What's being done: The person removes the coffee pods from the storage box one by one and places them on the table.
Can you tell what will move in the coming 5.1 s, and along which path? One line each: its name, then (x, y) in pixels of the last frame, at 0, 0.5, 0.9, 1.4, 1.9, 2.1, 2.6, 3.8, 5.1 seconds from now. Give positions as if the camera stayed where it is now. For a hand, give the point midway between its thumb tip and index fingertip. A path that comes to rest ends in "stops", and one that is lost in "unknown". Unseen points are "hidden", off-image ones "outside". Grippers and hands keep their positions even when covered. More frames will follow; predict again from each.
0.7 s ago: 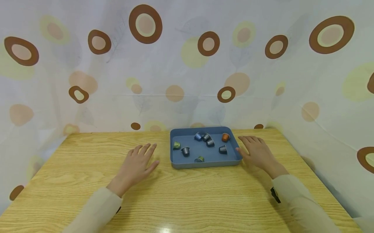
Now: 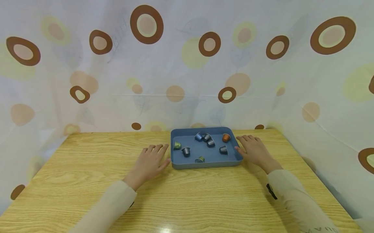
blue plastic tray: (206, 148) (206, 148) (206, 148) (206, 148) (205, 148) (204, 148) (201, 151) (193, 156) (183, 163)
left hand: (174, 151) (178, 151) (179, 151) (179, 152) (179, 152) (178, 152) (174, 155) (165, 161) (154, 167)
right hand: (238, 142) (236, 143) (236, 144) (236, 144) (235, 145) (234, 145) (232, 147) unknown

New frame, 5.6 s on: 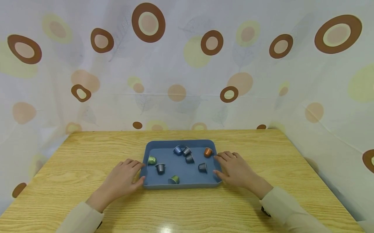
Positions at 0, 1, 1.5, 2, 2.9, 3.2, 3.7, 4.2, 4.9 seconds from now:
dark gray coffee pod: (202, 168) (202, 168) (202, 168) (202, 168) (202, 168) (202, 168) (201, 169) (203, 167) (208, 161)
right hand: (217, 163) (217, 161) (214, 157) (208, 160) (205, 165) (206, 166) (206, 166) (207, 165) (210, 159)

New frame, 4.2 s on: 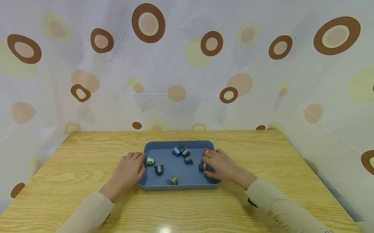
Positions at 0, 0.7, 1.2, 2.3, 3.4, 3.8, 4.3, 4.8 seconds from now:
dark gray coffee pod: (203, 167) (208, 161) (214, 153) (226, 152) stops
right hand: (206, 166) (210, 160) (215, 153) (226, 150) (228, 151) (228, 151) (227, 149) (222, 148)

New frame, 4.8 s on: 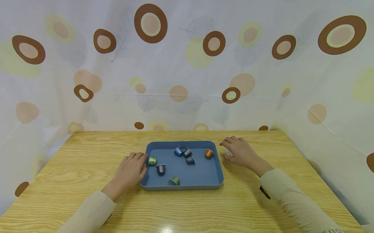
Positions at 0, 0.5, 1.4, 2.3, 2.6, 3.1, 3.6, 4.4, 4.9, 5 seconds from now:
right hand: (224, 149) (218, 150) (211, 152) (212, 153) (212, 154) (212, 154) (213, 156) (211, 153) (213, 150) (214, 149)

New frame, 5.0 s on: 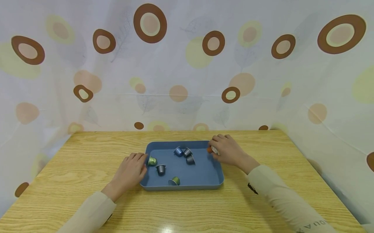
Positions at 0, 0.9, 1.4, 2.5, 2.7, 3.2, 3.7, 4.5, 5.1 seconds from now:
orange coffee pod: (212, 150) (225, 146) (233, 146) (242, 152) (242, 153) (241, 153) (241, 153) hidden hidden
right hand: (214, 149) (226, 145) (233, 144) (241, 151) (241, 152) (241, 152) (240, 151) (232, 148) (222, 150)

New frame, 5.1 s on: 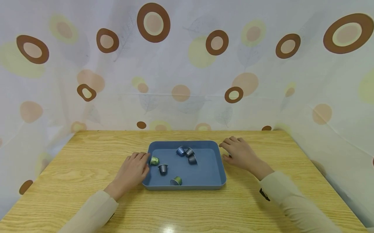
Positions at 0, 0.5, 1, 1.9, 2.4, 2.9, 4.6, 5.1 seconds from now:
dark gray coffee pod: (192, 160) (192, 160) (192, 160) (192, 160) (192, 160) (193, 161) (204, 159) (210, 157)
right hand: (224, 150) (213, 154) (205, 158) (199, 158) (198, 158) (198, 159) (206, 156) (211, 155)

